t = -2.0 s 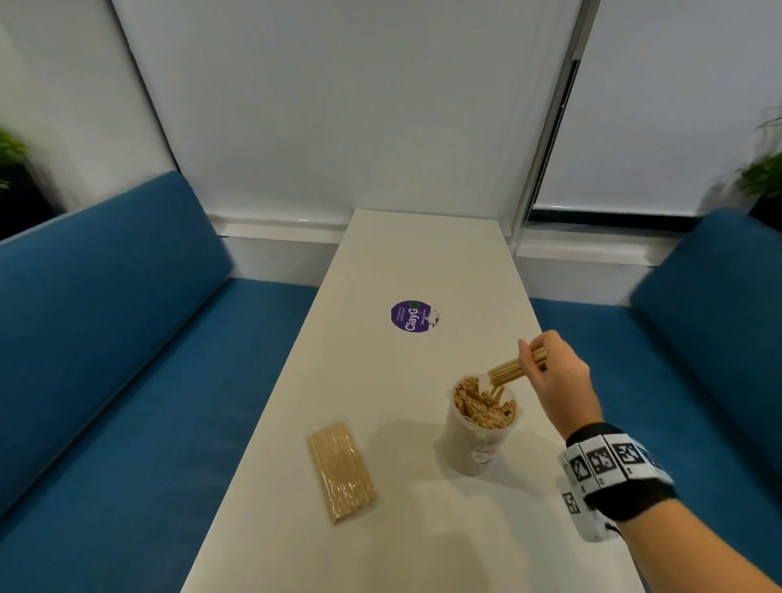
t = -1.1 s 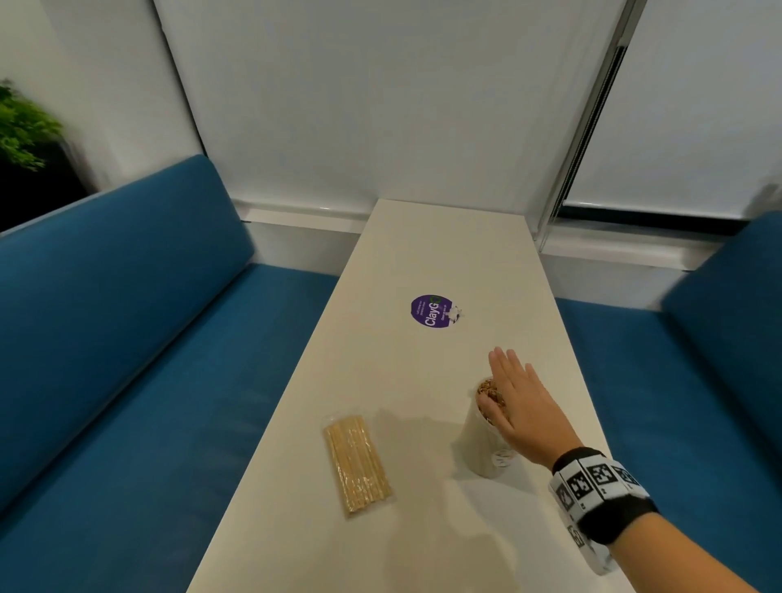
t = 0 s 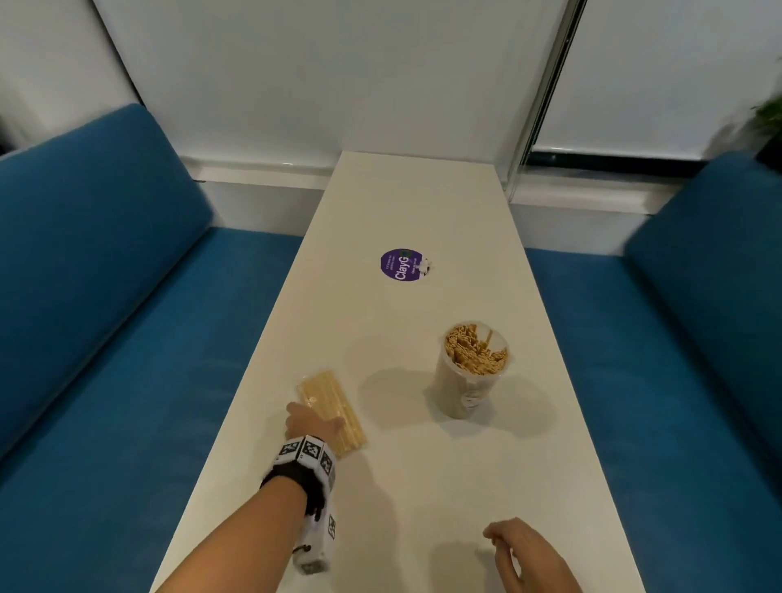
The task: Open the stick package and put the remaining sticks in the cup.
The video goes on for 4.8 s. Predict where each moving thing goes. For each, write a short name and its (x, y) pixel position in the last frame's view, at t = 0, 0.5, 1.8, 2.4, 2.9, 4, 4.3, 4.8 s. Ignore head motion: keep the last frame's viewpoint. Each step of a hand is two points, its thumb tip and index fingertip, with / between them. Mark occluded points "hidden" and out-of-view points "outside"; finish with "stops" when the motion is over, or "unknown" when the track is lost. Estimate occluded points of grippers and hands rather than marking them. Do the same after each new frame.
clear plastic stick package: (331, 411) (376, 472) (400, 538) (398, 535) (399, 533) (406, 552) (416, 552) (373, 527)
bundle of wooden sticks: (332, 413) (376, 475) hidden (401, 513) (400, 522) (397, 546) (405, 546) (470, 511)
left hand: (344, 419)/(298, 413) (372, 473)/(369, 468) (394, 494)/(402, 521) (388, 496)/(394, 531) outside/(412, 467) (424, 566)/(410, 532) (421, 565)/(408, 550) (366, 541)/(353, 538)
right hand: (493, 551)/(478, 542) (427, 477)/(429, 464) (398, 521)/(398, 527) (427, 496)/(436, 517) (427, 485)/(433, 501) (414, 552)/(395, 541) (433, 546)/(414, 541) (524, 505)/(514, 496)

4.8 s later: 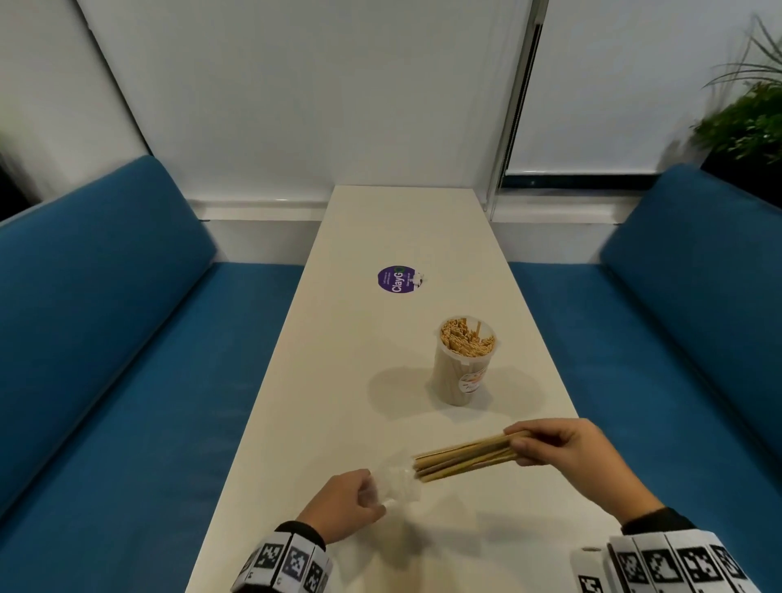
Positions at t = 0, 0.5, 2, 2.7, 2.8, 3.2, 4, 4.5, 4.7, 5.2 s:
clear plastic stick package: (391, 485) (384, 518) hidden hidden hidden hidden hidden hidden hidden hidden
bundle of wooden sticks: (470, 456) (460, 466) (507, 298) (495, 300) (486, 302) hidden hidden hidden hidden hidden
left hand: (385, 504)/(374, 499) (447, 494)/(424, 409) (487, 361)/(481, 340) (482, 367)/(482, 347) (486, 357)/(482, 332) (489, 317)/(479, 274) (484, 317)/(482, 298) (491, 326)/(484, 301) (491, 355)/(477, 356) (416, 330)/(426, 328)
right hand: (514, 446)/(504, 436) (496, 444)/(487, 435) (511, 273)/(521, 290) (498, 270)/(511, 286) (480, 280)/(493, 291) (462, 324)/(468, 303) (464, 332)/(477, 295) (477, 338)/(460, 321) (502, 302)/(495, 303) (470, 349)/(462, 349)

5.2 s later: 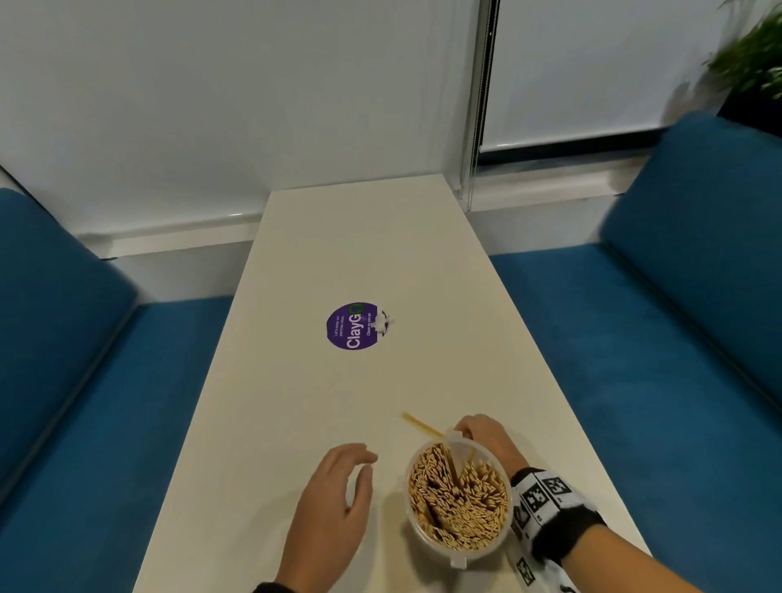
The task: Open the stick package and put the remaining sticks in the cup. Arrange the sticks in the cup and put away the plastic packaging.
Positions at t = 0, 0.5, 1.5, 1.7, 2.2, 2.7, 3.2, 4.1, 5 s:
few thin wooden sticks: (428, 428) (434, 436) hidden hidden outside hidden hidden hidden hidden
left hand: (373, 466)/(389, 467) (369, 482)/(385, 490) (476, 538)/(506, 510) (485, 545)/(509, 519) (470, 484)/(473, 440) (399, 535)/(410, 504) (499, 578)/(465, 471) outside outside
right hand: (466, 434)/(455, 431) (468, 445)/(467, 442) (540, 550)/(537, 552) (545, 564)/(586, 584) (516, 442)/(514, 421) (446, 472)/(457, 475) (484, 542)/(460, 470) outside outside

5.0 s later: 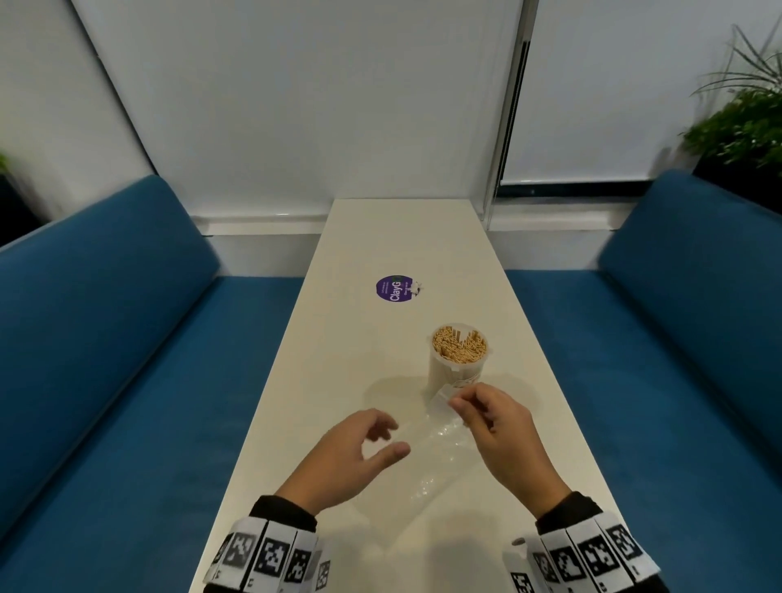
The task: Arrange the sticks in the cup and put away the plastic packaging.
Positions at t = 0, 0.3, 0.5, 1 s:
clear plastic stick package: (428, 459) (414, 440) (415, 441) (410, 427)
left hand: (408, 440)/(402, 426) (428, 388)/(431, 389) (417, 391)/(419, 390) (404, 395)/(396, 376)
right hand: (451, 403)/(450, 409) (425, 402)/(426, 404) (425, 403)/(428, 405) (430, 405)/(436, 411)

